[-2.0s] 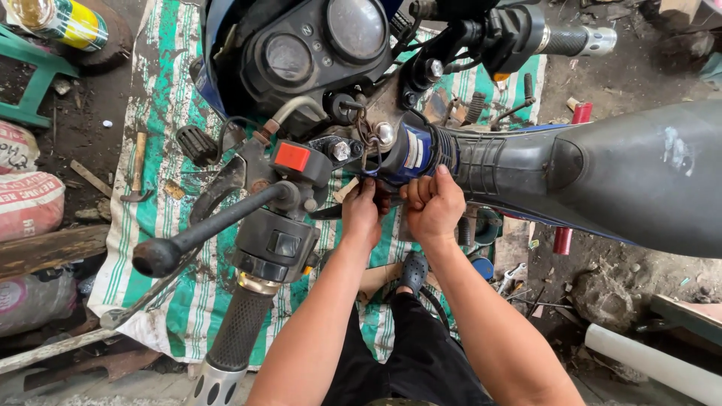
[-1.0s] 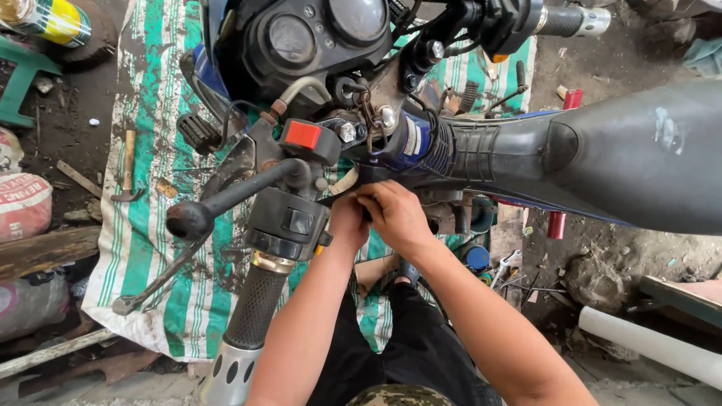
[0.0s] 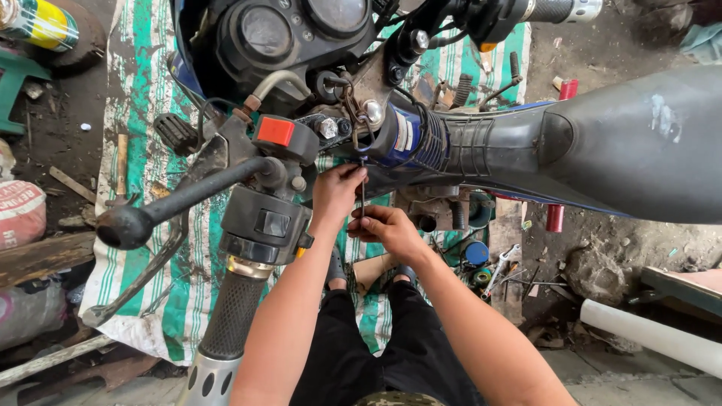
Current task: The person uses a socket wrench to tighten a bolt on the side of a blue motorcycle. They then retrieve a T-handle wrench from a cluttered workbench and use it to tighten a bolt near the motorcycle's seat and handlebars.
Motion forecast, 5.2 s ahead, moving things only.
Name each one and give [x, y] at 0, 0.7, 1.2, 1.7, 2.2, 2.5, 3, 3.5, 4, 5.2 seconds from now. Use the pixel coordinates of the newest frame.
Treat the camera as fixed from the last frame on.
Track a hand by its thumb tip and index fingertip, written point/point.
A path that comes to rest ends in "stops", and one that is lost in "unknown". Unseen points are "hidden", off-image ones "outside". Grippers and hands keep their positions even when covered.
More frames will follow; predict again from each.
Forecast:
left hand: [364, 169]/[364, 169] [363, 164]/[363, 163] [374, 178]/[361, 177] [374, 176]/[366, 177] [370, 174]/[369, 181] [374, 180]/[367, 179] [370, 175]/[373, 180] [366, 173]/[369, 176] [365, 176]/[358, 176] [374, 183]/[363, 183]
right hand: [362, 220]/[352, 214] [355, 237]/[352, 229] [351, 234]/[352, 232] [366, 229]/[372, 221] [357, 231]/[357, 232] [356, 231]/[365, 232] [361, 228]/[355, 237] [367, 234]/[358, 233] [349, 229]/[358, 229] [345, 236]/[358, 245]

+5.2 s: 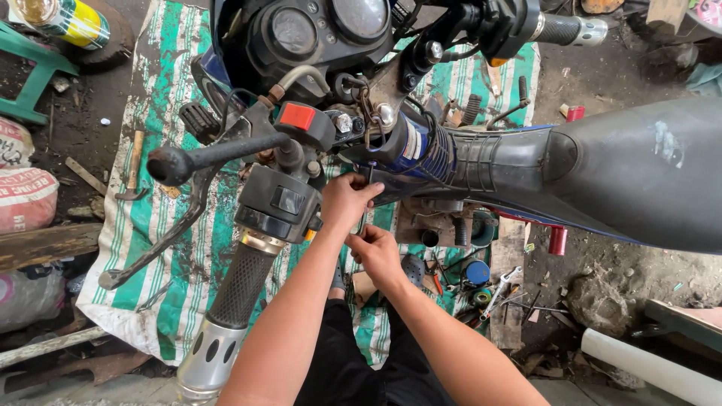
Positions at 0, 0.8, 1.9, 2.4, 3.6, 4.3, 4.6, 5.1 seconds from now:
right hand: [347, 238]/[360, 248] [367, 238]/[358, 242] [354, 246]/[350, 238] [358, 233]/[353, 230] [356, 222]/[357, 220] [357, 222]/[363, 220] [360, 220]/[357, 215] [356, 218]/[357, 215]

